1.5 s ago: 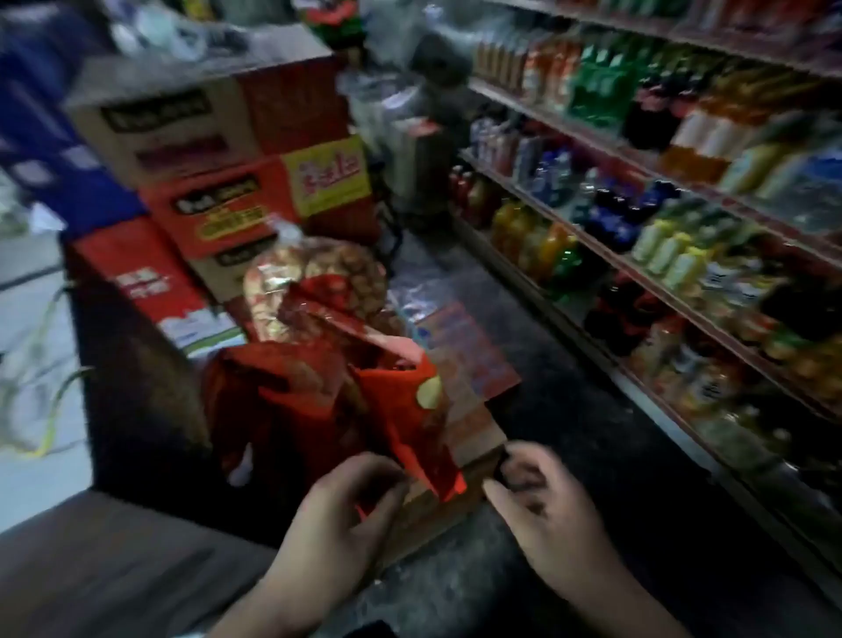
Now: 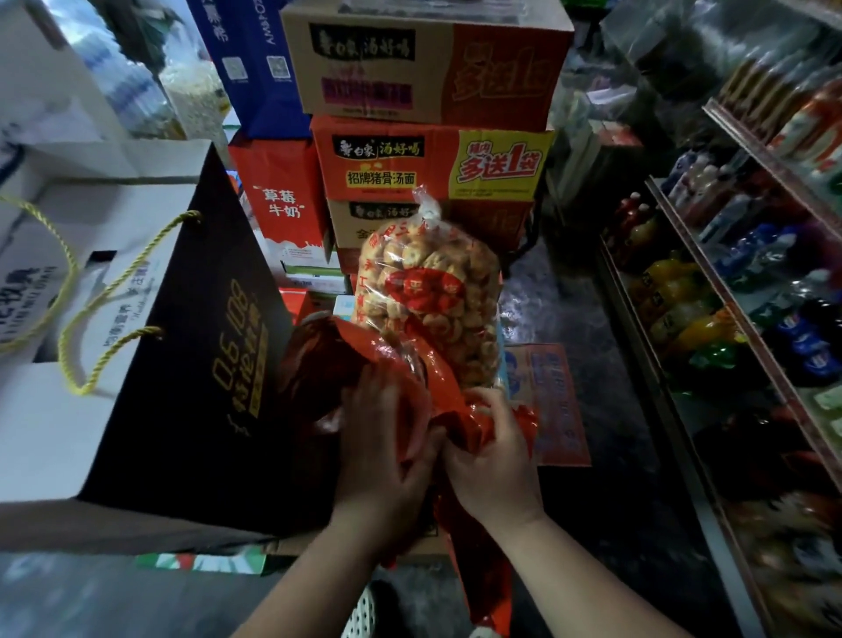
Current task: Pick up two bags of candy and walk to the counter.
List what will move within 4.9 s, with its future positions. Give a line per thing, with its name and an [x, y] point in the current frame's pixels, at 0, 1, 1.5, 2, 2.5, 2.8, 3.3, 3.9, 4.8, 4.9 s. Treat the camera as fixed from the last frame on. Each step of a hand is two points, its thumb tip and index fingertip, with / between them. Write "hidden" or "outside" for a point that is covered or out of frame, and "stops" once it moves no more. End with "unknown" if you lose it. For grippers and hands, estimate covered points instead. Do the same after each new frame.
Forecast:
red candy bag with gold banner: [353, 395] [691, 428] outside [834, 309] [771, 178] [725, 147] [675, 83] [605, 22] outside [644, 0]
red candy bag with round gold logo: [467, 460] [772, 559] outside outside [832, 206] [776, 156] [702, 95] [633, 40] [651, 25] [654, 29]
left hand: [438, 426]/[398, 366] [701, 429]/[667, 439] outside [832, 296]/[819, 313] [758, 176]/[760, 184] [711, 142]/[712, 147] [662, 85]/[665, 85] [601, 32]/[601, 27] [638, 7]/[635, 3] [642, 10]/[638, 5]
right hand: [425, 425]/[453, 395] [780, 519]/[809, 554] outside outside [826, 195]/outside [773, 144]/[790, 146] [699, 88]/[712, 87] [637, 32]/[642, 39] [653, 26]/[657, 23] [653, 31]/[659, 27]

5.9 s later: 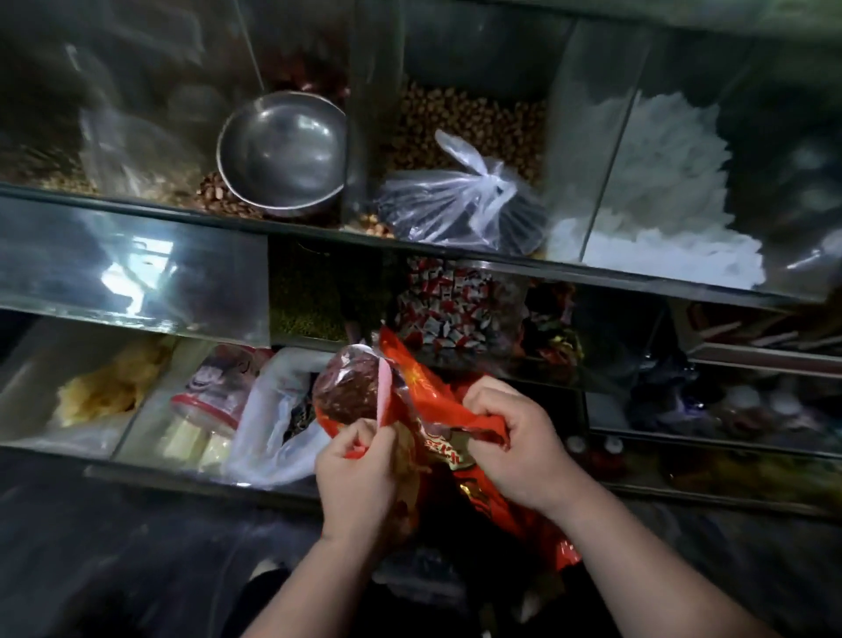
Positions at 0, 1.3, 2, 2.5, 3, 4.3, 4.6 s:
red candy bag with gold banner: [375, 434] [390, 414] [367, 433] [248, 428] [257, 411] [257, 426] [257, 426]
red candy bag with round gold logo: [467, 447] [470, 435] [454, 442] [379, 441] [367, 443] [408, 446] [409, 460]
left hand: [392, 430]/[372, 461] [418, 452]/[403, 421] [383, 462]/[366, 447] [235, 449]/[202, 433] [264, 426]/[229, 418] [411, 497]/[392, 518] [369, 447]/[367, 434]
right hand: [474, 428]/[482, 433] [473, 413]/[470, 418] [466, 434]/[474, 436] [391, 428]/[398, 433] [373, 449]/[383, 432] [434, 452]/[489, 381] [451, 445]/[471, 390]

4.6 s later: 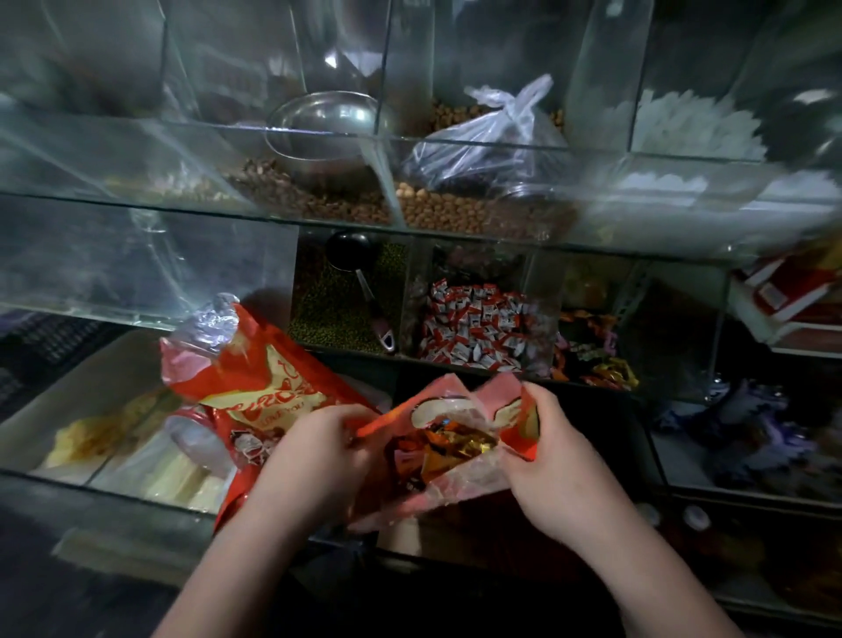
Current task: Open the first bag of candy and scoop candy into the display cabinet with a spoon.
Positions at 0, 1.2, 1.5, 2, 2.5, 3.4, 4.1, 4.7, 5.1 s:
red candy bag with round gold logo: [441, 454] [452, 498] [460, 499] [460, 511] [464, 514] [488, 431] [484, 479] [471, 458] [477, 478]
metal ladle with dark handle: [364, 287] [358, 279] [357, 284] [348, 269] [377, 277] [647, 433] [609, 452] [521, 455] [566, 462]
left hand: [391, 434]/[388, 418] [401, 457]/[414, 462] [408, 465]/[423, 473] [414, 461]/[414, 463] [416, 458]/[419, 463] [422, 355]/[417, 386] [415, 433]/[404, 457] [436, 417]/[427, 430] [425, 432]/[404, 412]
right hand: [493, 436]/[513, 368] [385, 348]/[375, 293] [349, 287]/[357, 282] [353, 288]/[348, 270] [388, 264]/[394, 266] [711, 425]/[712, 434] [594, 435]/[596, 452] [499, 451]/[500, 475] [566, 416]/[555, 433]

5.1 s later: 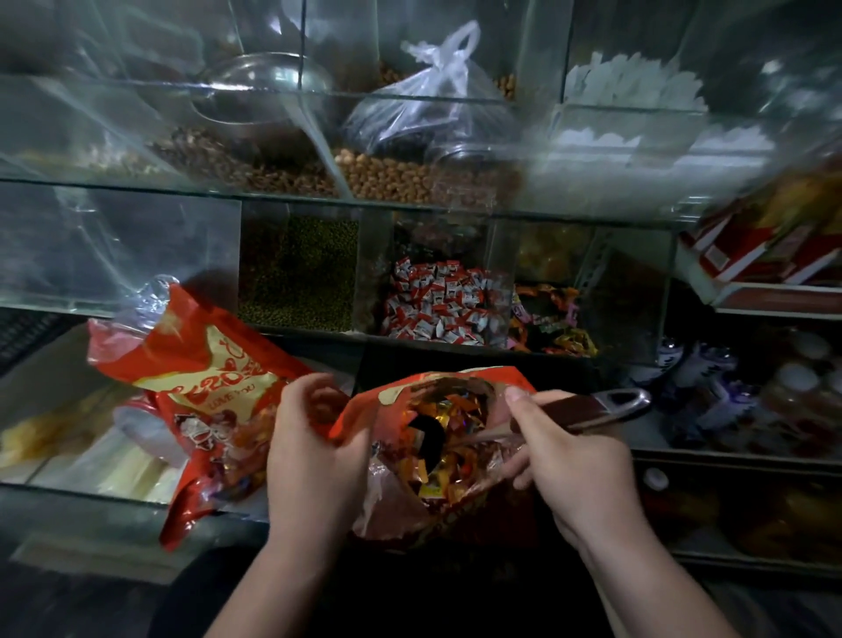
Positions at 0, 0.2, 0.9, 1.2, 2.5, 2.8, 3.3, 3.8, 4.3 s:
red candy bag with round gold logo: [432, 450] [440, 452] [451, 464] [451, 464] [451, 464] [451, 464] [428, 498] [422, 464] [435, 468]
metal ladle with dark handle: [513, 428] [534, 431] [615, 426] [639, 444] [649, 342] [749, 357] [575, 418] [465, 456] [494, 442]
left hand: [372, 406]/[348, 385] [378, 421]/[383, 405] [461, 420]/[433, 382] [464, 421]/[445, 391] [566, 302]/[564, 267] [567, 313]/[562, 260] [398, 385]/[393, 399] [412, 365]/[412, 364] [419, 366]/[419, 351]
right hand: [512, 382]/[500, 398] [535, 383]/[525, 394] [629, 385]/[611, 395] [632, 445]/[632, 438] [633, 344]/[631, 341] [766, 338]/[744, 327] unknown

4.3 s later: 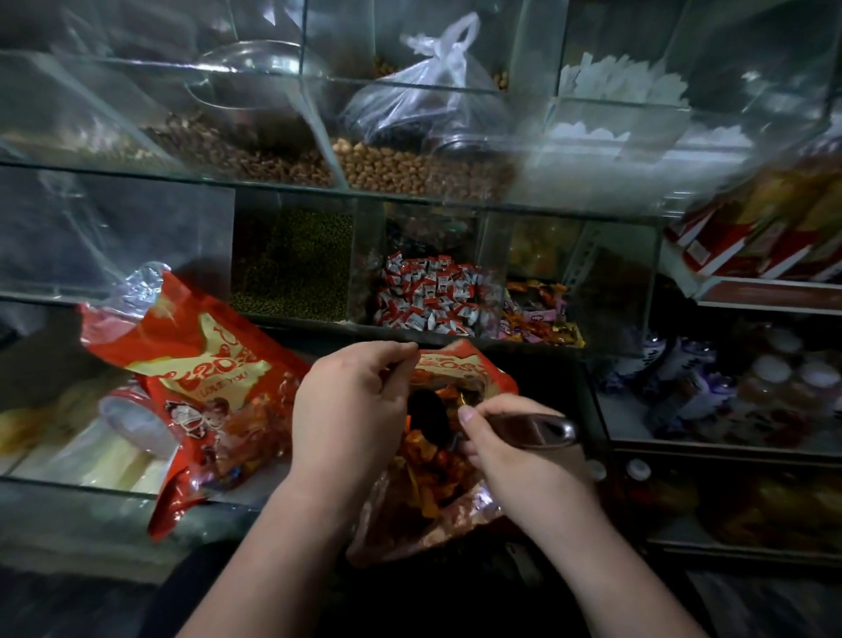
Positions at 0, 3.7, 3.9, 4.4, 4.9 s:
metal ladle with dark handle: [487, 425] [574, 457] [479, 443] [474, 433] [528, 424]
left hand: [415, 350]/[415, 336] [391, 418]/[377, 410] [368, 398]/[366, 405] [384, 387]/[380, 391] [385, 387]/[380, 382]
right hand: [460, 404]/[457, 422] [513, 475]/[520, 461] [456, 468]/[444, 455] [447, 416]/[447, 433] [524, 374]/[504, 409]

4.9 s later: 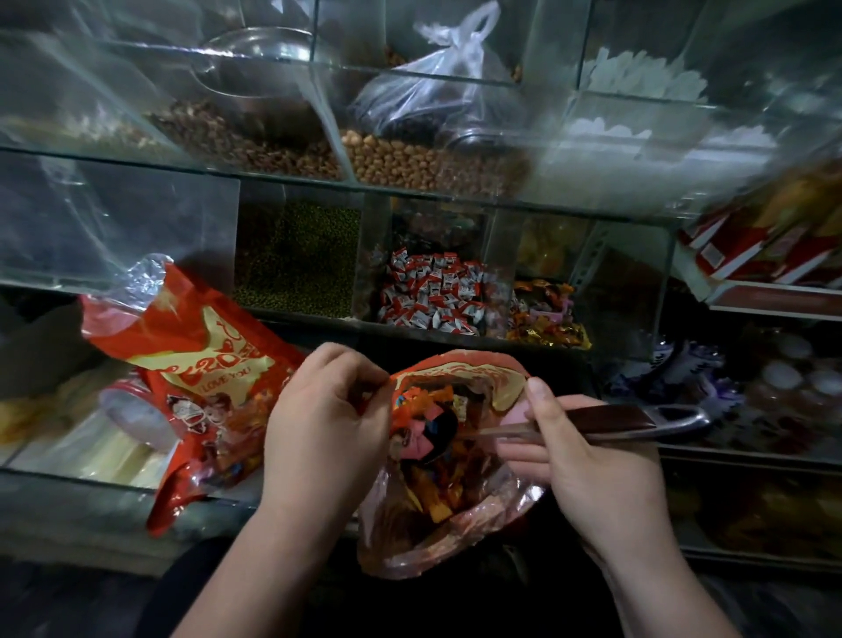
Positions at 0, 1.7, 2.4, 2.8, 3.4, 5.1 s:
red candy bag with round gold logo: [445, 460] [470, 467] [470, 467] [470, 467] [438, 460] [440, 462]
metal ladle with dark handle: [539, 429] outside [677, 337] [653, 386] [605, 482] hidden
left hand: [392, 387]/[387, 382] [603, 287]/[599, 270] [564, 302]/[563, 265] [572, 311]/[553, 241] [377, 401]/[369, 411] unknown
right hand: [537, 378]/[513, 413] outside [654, 336]/[651, 329] unknown

